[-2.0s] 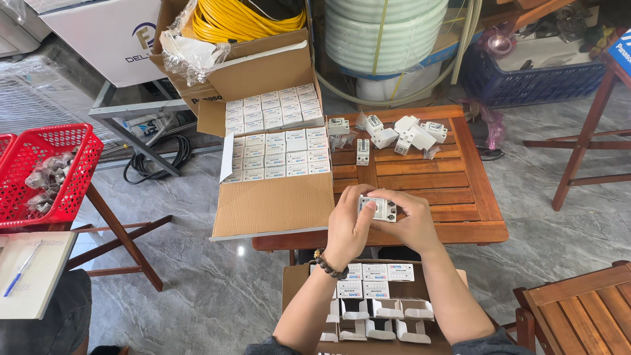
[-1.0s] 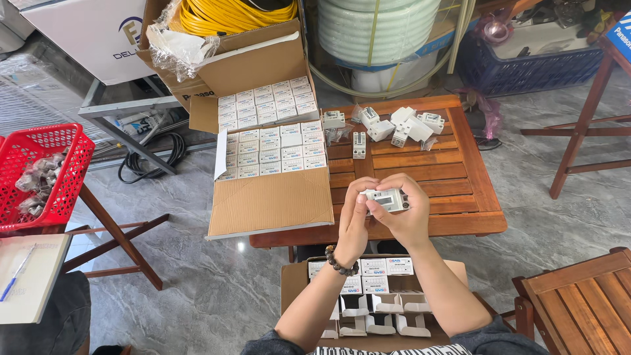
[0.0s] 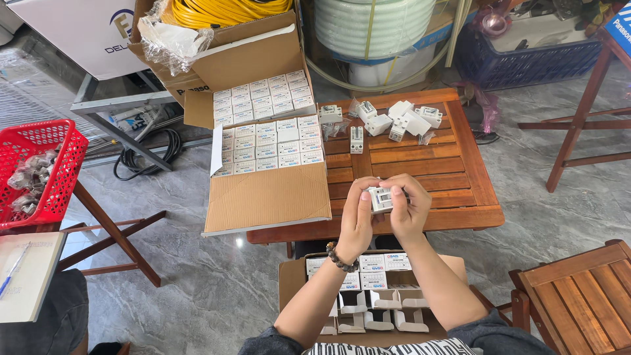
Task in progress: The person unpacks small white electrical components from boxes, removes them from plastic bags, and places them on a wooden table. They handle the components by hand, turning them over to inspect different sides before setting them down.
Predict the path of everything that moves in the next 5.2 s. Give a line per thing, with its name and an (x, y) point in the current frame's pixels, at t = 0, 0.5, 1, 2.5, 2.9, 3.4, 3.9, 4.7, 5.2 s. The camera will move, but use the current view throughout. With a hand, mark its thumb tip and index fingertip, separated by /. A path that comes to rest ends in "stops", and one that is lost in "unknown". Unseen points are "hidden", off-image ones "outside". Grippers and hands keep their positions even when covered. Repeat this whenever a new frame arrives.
left hand: (359, 191)/(376, 184) (392, 205)/(376, 181) (372, 197)/(373, 188) (394, 208)/(383, 183) (391, 210)/(379, 186) (389, 211)/(377, 186) (389, 212)/(363, 181) (380, 206)/(345, 176) (374, 205)/(350, 184)
right hand: (395, 184)/(380, 188) (418, 212)/(371, 188) (410, 213)/(367, 193) (396, 192)/(395, 181) (404, 189)/(395, 179) (377, 214)/(394, 177) (378, 207)/(393, 178) (380, 208)/(393, 180) (375, 207)/(383, 181)

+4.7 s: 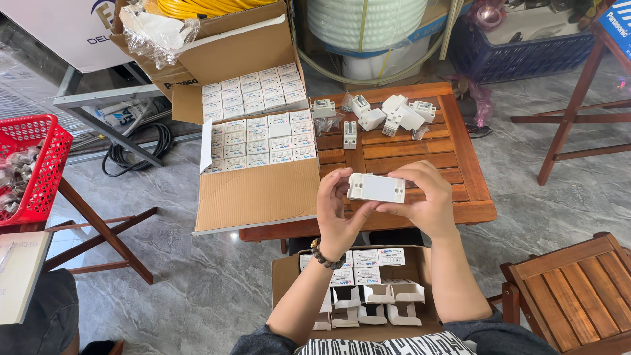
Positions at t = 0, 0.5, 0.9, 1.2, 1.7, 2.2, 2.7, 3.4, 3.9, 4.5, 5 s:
white circuit breaker: (377, 187) (374, 185) (391, 185) (397, 182) (392, 187) (383, 187) (382, 189) (391, 189) (386, 189) (383, 193) (391, 191)
left hand: (375, 201)/(339, 170) (369, 199)/(345, 179) (373, 204)/(355, 170) (375, 204)/(364, 170) (366, 200)/(364, 173) (360, 199)/(353, 168) (362, 204)/(353, 174) (368, 207)/(362, 185) (364, 206)/(348, 179) (359, 209)/(352, 189) (367, 210)/(356, 176)
right hand: (375, 203)/(388, 175) (369, 202)/(378, 175) (375, 202)/(390, 176) (374, 198)/(390, 168) (377, 204)/(390, 171) (385, 199)/(400, 169) (400, 204)/(408, 190) (422, 207)/(414, 174) (409, 204)/(417, 168) (408, 208)/(414, 178) (413, 201)/(420, 169)

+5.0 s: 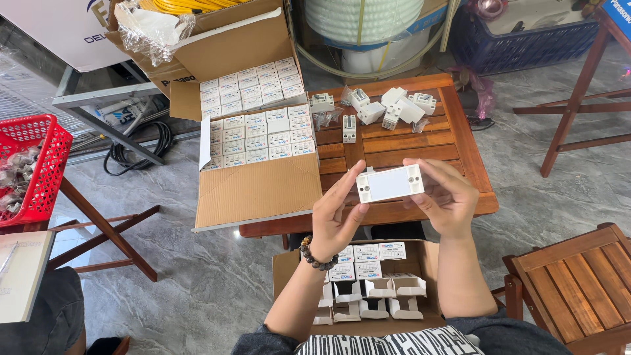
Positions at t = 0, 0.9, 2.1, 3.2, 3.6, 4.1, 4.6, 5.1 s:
white circuit breaker: (389, 183) (382, 192) (372, 195) (380, 178) (370, 167) (354, 159) (353, 159) (357, 170)
small white product box: hidden (366, 178) (366, 178) (366, 178) (366, 178) (367, 180) (359, 193) (360, 195)
left hand: (365, 204)/(354, 170) (357, 205)/(354, 181) (327, 187)/(350, 188) (358, 193)/(358, 163) (356, 178)/(354, 164) (337, 171)/(341, 159) (336, 168)/(345, 162) (347, 171)/(342, 168)
right hand: (412, 194)/(418, 161) (412, 201)/(407, 168) (393, 205)/(398, 168) (398, 193)/(400, 161) (394, 164)/(385, 150) (369, 184)/(368, 174) (361, 204)/(361, 198) (362, 208)/(361, 201)

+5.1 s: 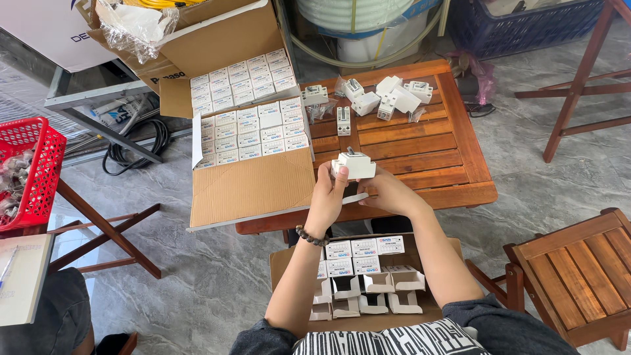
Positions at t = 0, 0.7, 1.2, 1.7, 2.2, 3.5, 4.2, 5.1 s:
white circuit breaker: (353, 166) (346, 182) (344, 182) (343, 183) (343, 184) (345, 175) hidden hidden
small white product box: (354, 193) (356, 197) (353, 195) (351, 192) (350, 191) (350, 181) (358, 168) (364, 169)
left hand: (342, 167)/(338, 164) (342, 185)/(332, 171) (343, 191)/(336, 171) (341, 193)/(338, 178) (340, 193)/(338, 175) (340, 187)/(347, 171) (357, 207)/(352, 205) (369, 215)/(357, 210)
right hand: (359, 204)/(358, 197) (363, 202)/(361, 197) (360, 203)/(357, 201) (359, 200)/(357, 191) (360, 199)/(356, 180) (359, 188)/(362, 185) (375, 174)/(368, 163) (330, 127)/(324, 119)

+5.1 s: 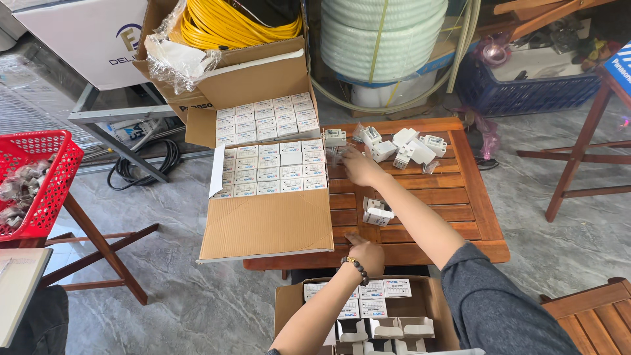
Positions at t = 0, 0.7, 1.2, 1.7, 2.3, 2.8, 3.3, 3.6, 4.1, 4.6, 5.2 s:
small clear bag of screws: (342, 153) (387, 176) (387, 196) (399, 165) (396, 198) (387, 200) (388, 201) (386, 203) (384, 206) (384, 204) (383, 201)
left hand: (379, 259)/(367, 253) (377, 254)/(363, 243) (367, 206)/(384, 204) (383, 173)/(388, 171) (385, 206)/(386, 201) (382, 207)/(378, 206) (371, 209)/(378, 202) (378, 220)/(387, 215) (379, 220)/(383, 218) (377, 214)/(382, 207) (371, 209)/(374, 202)
right hand: (347, 169)/(341, 159) (389, 172)/(387, 167) (401, 188)/(392, 188) (436, 175)/(416, 162) (385, 204)/(387, 207) (387, 206)/(388, 201) (393, 200)/(393, 199) (390, 205)/(389, 202) (383, 212)/(388, 203) (388, 206)/(389, 199) (388, 208)/(388, 202)

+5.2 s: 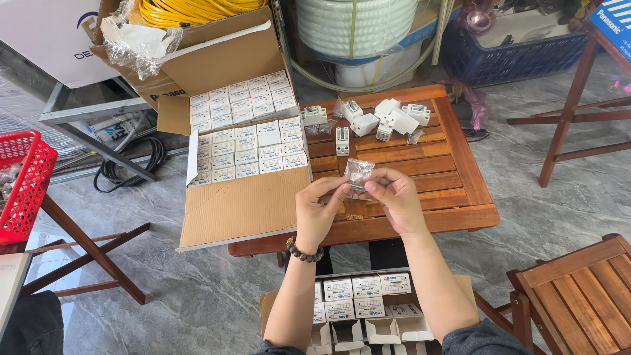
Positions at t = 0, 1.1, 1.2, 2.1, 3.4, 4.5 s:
left hand: (347, 186)/(349, 178) (355, 195)/(356, 186) (357, 197)/(358, 188) (352, 191)/(357, 183) (352, 193)/(357, 186) (347, 188)/(342, 184)

